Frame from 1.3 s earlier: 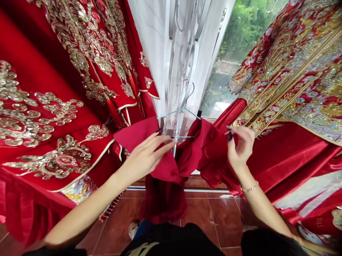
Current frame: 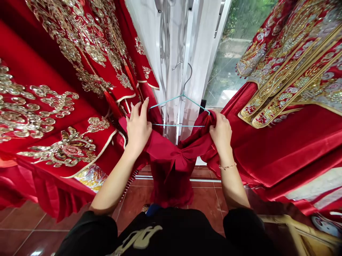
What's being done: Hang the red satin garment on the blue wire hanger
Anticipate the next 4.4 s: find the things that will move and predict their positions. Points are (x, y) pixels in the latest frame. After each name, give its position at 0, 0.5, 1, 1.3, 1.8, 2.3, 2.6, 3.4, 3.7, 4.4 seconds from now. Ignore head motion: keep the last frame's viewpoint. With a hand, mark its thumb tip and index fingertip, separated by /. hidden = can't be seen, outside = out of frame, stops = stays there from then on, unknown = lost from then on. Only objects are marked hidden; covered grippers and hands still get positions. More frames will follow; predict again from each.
red satin garment: (174, 160) (174, 162) (174, 161) (177, 157) (178, 164) (175, 168) (175, 178) (178, 188) (176, 182) (181, 184)
left hand: (144, 122)/(147, 98) (146, 121)/(146, 98) (144, 118)/(146, 101) (138, 109)/(142, 105) (145, 119)/(150, 122) (137, 124)/(140, 126) (136, 150)/(137, 154) (158, 181)/(160, 177) (188, 179)/(183, 170) (177, 167)/(177, 169)
right hand: (215, 126)/(212, 111) (211, 127)/(213, 113) (217, 123)/(212, 115) (231, 117)/(226, 115) (230, 137)/(232, 119) (227, 140)/(230, 124) (221, 158)/(212, 155) (204, 178)/(200, 175) (191, 171)/(190, 163) (192, 174)/(193, 166)

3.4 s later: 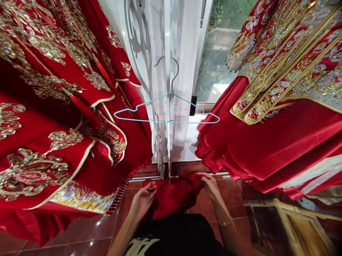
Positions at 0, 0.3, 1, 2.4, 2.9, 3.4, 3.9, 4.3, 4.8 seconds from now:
red satin garment: (174, 193) (170, 190) (176, 192) (167, 190) (168, 184) (159, 187) (152, 189) (157, 189) (165, 185)
blue wire hanger: (170, 110) (170, 110) (170, 110) (170, 110) (170, 110) (166, 119) (167, 121) (169, 122) (167, 119)
left hand: (151, 190)/(154, 184) (183, 185)/(177, 175) (170, 174)/(171, 174) (125, 167)/(129, 159) (112, 145)/(111, 135) (108, 148)/(110, 137) (100, 143)/(106, 130) (120, 126)/(131, 125) (136, 175)/(144, 166)
right hand: (200, 178)/(196, 175) (185, 176)/(184, 167) (187, 179)/(187, 170) (214, 161)/(210, 151) (211, 135)/(207, 125) (205, 124)/(209, 127) (207, 118)/(211, 122) (204, 121)/(208, 126) (228, 132)/(228, 127)

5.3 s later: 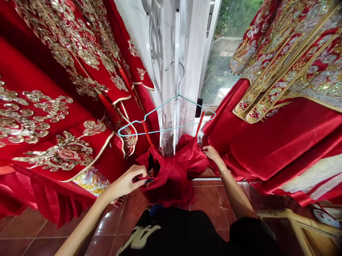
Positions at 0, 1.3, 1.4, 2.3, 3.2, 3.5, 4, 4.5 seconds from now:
red satin garment: (174, 174) (169, 161) (168, 161) (177, 163) (172, 166) (172, 162) (165, 164) (178, 160)
left hand: (146, 178)/(141, 182) (125, 119)/(120, 119) (132, 116)/(129, 117) (208, 123)/(211, 118) (198, 150)/(202, 146) (212, 140)/(211, 144) (212, 132)/(208, 135) (178, 136)/(184, 134)
right hand: (203, 152)/(201, 153) (226, 126)/(225, 117) (225, 127)/(225, 118) (234, 138)/(233, 128) (216, 125)/(211, 119) (217, 125)/(211, 125) (216, 128)/(213, 127) (227, 134)/(227, 123)

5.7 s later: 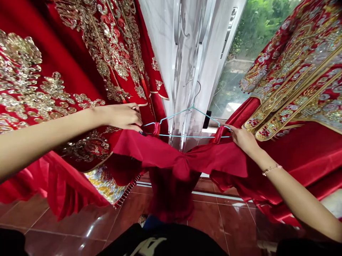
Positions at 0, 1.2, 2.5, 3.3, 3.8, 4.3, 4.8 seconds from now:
red satin garment: (176, 167) (179, 163) (177, 154) (180, 171) (178, 174) (179, 176) (180, 177)
left hand: (144, 132)/(136, 131) (216, 140)/(221, 137) (180, 167)/(196, 163) (156, 128)/(168, 112) (157, 129)/(160, 112) (158, 129)/(161, 114) (157, 125)/(163, 112)
right hand: (232, 132)/(225, 124) (228, 149)/(223, 135) (213, 147)/(203, 140) (180, 141)/(170, 134) (171, 143)/(165, 133) (172, 144)/(166, 134) (174, 142)/(169, 135)

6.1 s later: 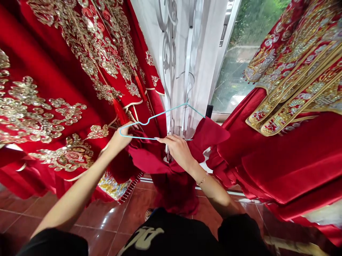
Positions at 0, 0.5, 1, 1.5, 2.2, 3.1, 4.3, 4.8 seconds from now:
red satin garment: (174, 172) (174, 175) (175, 177) (175, 177) (176, 178) (174, 204) (169, 192) (168, 188)
blue wire hanger: (176, 124) (173, 124) (172, 124) (171, 124) (171, 123) (181, 118) stops
left hand: (132, 138)/(139, 130) (147, 148)/(149, 135) (147, 150)/(149, 137) (146, 149)/(148, 136) (143, 147)/(144, 133) (135, 195)/(142, 197) (137, 176)/(138, 176) (138, 174)/(137, 172)
right hand: (168, 142)/(155, 139) (190, 138)/(189, 124) (205, 135)/(208, 125) (204, 136)/(206, 125) (215, 134)/(215, 136) unknown

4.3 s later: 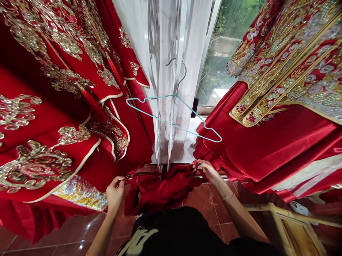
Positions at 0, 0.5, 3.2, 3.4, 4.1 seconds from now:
red satin garment: (162, 191) (160, 188) hidden (167, 173) (169, 193)
right hand: (198, 166)/(196, 164) (190, 163)/(188, 161) (189, 152)/(186, 150) (169, 185)/(162, 177) (191, 164)/(187, 169)

